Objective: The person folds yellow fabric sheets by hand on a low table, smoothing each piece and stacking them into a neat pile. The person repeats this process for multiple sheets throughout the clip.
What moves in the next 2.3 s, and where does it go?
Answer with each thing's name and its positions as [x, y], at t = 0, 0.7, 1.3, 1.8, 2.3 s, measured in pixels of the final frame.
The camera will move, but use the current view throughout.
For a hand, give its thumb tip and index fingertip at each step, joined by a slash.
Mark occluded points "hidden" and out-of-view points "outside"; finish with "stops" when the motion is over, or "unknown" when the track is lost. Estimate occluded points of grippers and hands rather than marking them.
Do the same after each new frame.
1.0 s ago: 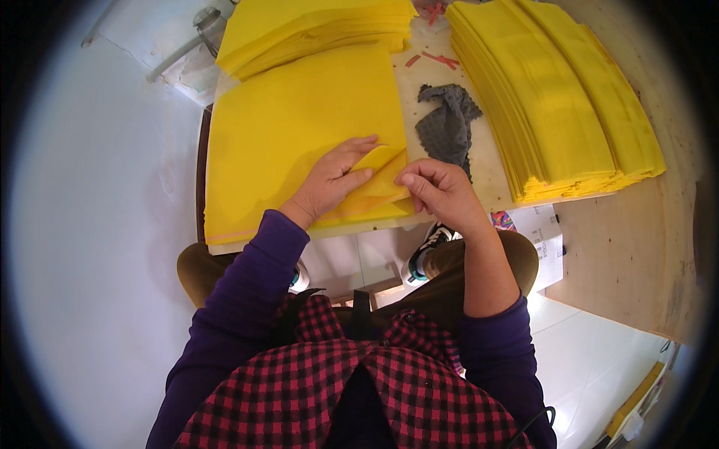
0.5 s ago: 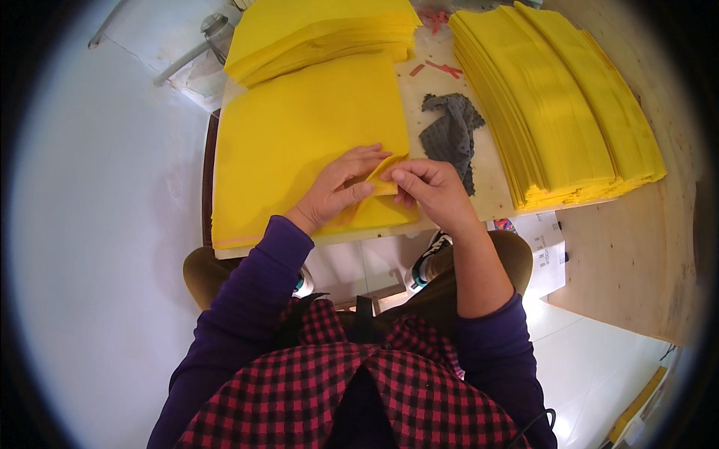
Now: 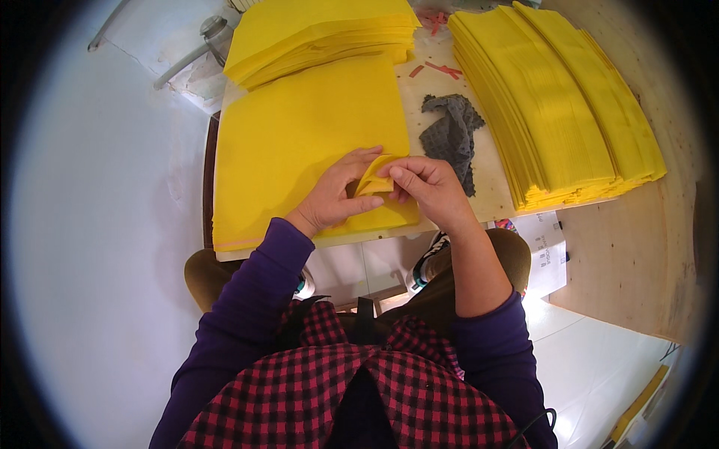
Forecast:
left hand: [380, 205]/[386, 166] [372, 181]/[380, 154] [369, 177]/[366, 154] [369, 173]/[379, 156] [372, 179]/[379, 154]
right hand: [391, 170]/[381, 175] [456, 153]/[456, 156] [453, 162]/[456, 159] [414, 207]/[414, 197] [408, 191]/[413, 188]

